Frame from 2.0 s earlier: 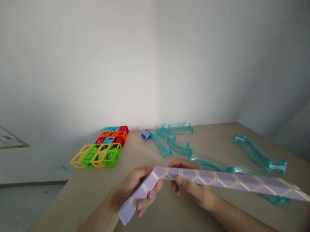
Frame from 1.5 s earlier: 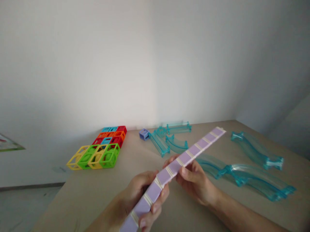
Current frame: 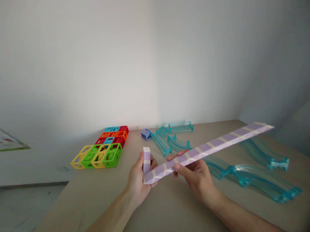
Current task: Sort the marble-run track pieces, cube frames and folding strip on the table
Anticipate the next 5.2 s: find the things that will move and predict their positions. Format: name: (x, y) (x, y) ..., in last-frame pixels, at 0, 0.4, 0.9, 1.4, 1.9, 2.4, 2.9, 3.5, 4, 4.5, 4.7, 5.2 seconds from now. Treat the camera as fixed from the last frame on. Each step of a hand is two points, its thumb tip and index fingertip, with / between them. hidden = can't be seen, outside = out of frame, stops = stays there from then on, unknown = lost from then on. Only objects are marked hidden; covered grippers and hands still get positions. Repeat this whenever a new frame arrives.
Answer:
lilac folding snake strip: (200, 152) (212, 153) (213, 149) (208, 144) (212, 142) (221, 144) (214, 138) (223, 143) (206, 143) (208, 143) (216, 136) (214, 135)
left hand: (147, 149)/(152, 160) (149, 158)/(149, 156) (157, 161)/(155, 159) (159, 159)/(159, 165) (160, 160)/(159, 165) (158, 165)/(156, 163) (162, 162)/(161, 163) (165, 169)/(161, 164) (167, 176)/(163, 167) (160, 168)/(166, 167) (163, 171)/(171, 190) (168, 181)/(168, 189)
right hand: (175, 164)/(179, 156) (182, 153)/(186, 154) (172, 162)/(174, 162) (171, 161)/(176, 162) (172, 161)/(178, 161) (173, 162)/(176, 162) (168, 169)/(171, 165) (168, 166)/(172, 164) (170, 163)/(174, 165) (172, 163)/(175, 162) (171, 170)/(174, 167) (170, 168)/(175, 166)

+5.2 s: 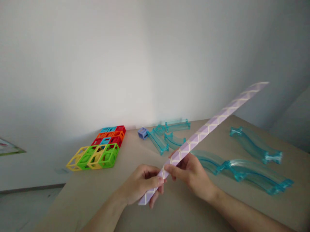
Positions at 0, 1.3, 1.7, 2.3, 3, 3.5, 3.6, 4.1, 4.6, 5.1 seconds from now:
lilac folding snake strip: (203, 132) (134, 195) (116, 190) (102, 186) (103, 181) (86, 177) stops
right hand: (165, 167)/(170, 164) (179, 147)/(177, 154) (159, 173)/(157, 168) (158, 181)/(156, 178) (159, 182)/(157, 181) (159, 183)/(157, 182) (159, 182)/(157, 181) (166, 161)/(161, 153) (165, 154)/(162, 148) (164, 155)/(163, 159)

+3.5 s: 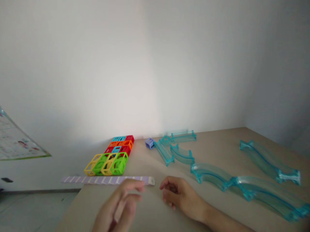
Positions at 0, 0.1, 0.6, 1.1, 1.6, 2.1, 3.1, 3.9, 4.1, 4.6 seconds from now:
straight translucent teal track: (164, 153) (164, 153) (164, 153) (164, 153) (165, 154) (159, 156) (150, 167) (158, 170) (157, 170) (154, 173)
right hand: (165, 191)/(164, 190) (165, 191)/(163, 190) (173, 171)/(168, 163) (172, 164)/(169, 158) (171, 165)/(170, 169) (165, 176)/(164, 162) (171, 164)/(168, 158) (163, 176)/(158, 164) (161, 179)/(158, 162) (158, 187)/(155, 164)

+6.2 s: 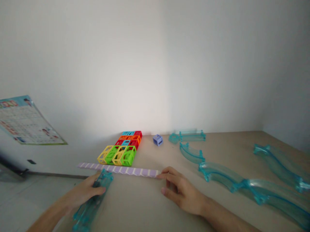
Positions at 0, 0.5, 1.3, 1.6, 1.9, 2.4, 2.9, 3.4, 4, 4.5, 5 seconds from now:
straight translucent teal track: (93, 202) (91, 196) (95, 186) stops
curved translucent teal track: (191, 155) (191, 155) (187, 154) (174, 152) (171, 155) (170, 159) (170, 158) (168, 159) (166, 160) (151, 150) (147, 156)
left hand: (107, 186)/(110, 176) (102, 187)/(98, 176) (174, 166)/(177, 167) (172, 160)/(171, 155) (166, 156)/(168, 157) (164, 155)/(166, 156) (169, 157)/(173, 157) (171, 160)/(172, 164) (171, 162)/(169, 163) (157, 152)/(151, 150) (149, 152)/(144, 149)
right hand: (164, 190)/(156, 177) (163, 188)/(156, 179) (194, 156)/(192, 157) (182, 159)/(180, 160) (182, 160)/(182, 162) (179, 160)/(175, 163) (180, 158)/(178, 165) (174, 163)/(173, 167) (170, 167)/(169, 168) (169, 169)/(166, 169) (168, 171)/(166, 171)

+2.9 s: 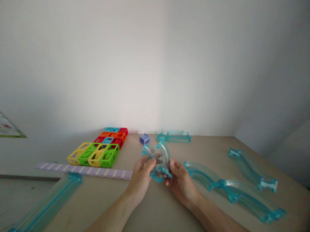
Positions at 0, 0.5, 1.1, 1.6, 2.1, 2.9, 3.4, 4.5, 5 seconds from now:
curved translucent teal track: (158, 160) (156, 160) (154, 161) (138, 150) (132, 156) stops
curved translucent teal track: (202, 173) (202, 173) (202, 173) (202, 173) (202, 173) (202, 173) (169, 176) (167, 176) (152, 163)
left hand: (157, 159)/(161, 159) (159, 161)/(159, 166) (158, 163)/(156, 165) (144, 152)/(138, 149) (134, 152)/(129, 148) (154, 164)/(159, 162) (168, 172)/(164, 160) (167, 170)/(168, 165) (153, 157)/(152, 160)
right hand: (169, 160)/(166, 167) (162, 165)/(159, 169) (157, 169)/(155, 170) (155, 171)/(152, 171) (154, 173)/(152, 173) (193, 172)/(188, 156) (168, 165)/(168, 157) (167, 165)/(168, 162) (162, 170)/(158, 169)

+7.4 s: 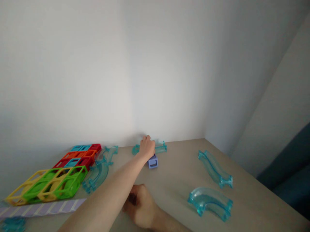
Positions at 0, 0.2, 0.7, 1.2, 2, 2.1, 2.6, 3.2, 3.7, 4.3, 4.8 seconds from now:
straight translucent teal track: (156, 148) (157, 145) (128, 169) (122, 188) (124, 190) (124, 190) (123, 192) (105, 151) (115, 151) stops
curved translucent teal tube: (211, 200) (211, 200) (211, 200) (211, 200) (211, 200) (211, 200) (211, 200) (211, 200) (211, 200) (211, 200) (185, 217)
left hand: (156, 146)/(155, 142) (158, 143)/(156, 139) (128, 168)/(123, 173) (119, 181)/(119, 174) (122, 180)/(124, 174) (120, 179)/(123, 172) (124, 184)/(125, 189) (104, 146)/(103, 146) (108, 144)/(106, 141) (128, 182)/(135, 183) (140, 195)/(148, 190)
right hand: (122, 207)/(118, 210) (124, 208)/(118, 210) (134, 178)/(129, 183) (122, 189)/(126, 191) (127, 185)/(129, 188) (129, 185)/(130, 187) (124, 187)/(129, 196) (126, 182)/(124, 192) (125, 183)/(123, 192) (147, 196)/(136, 192) (171, 197)/(172, 187)

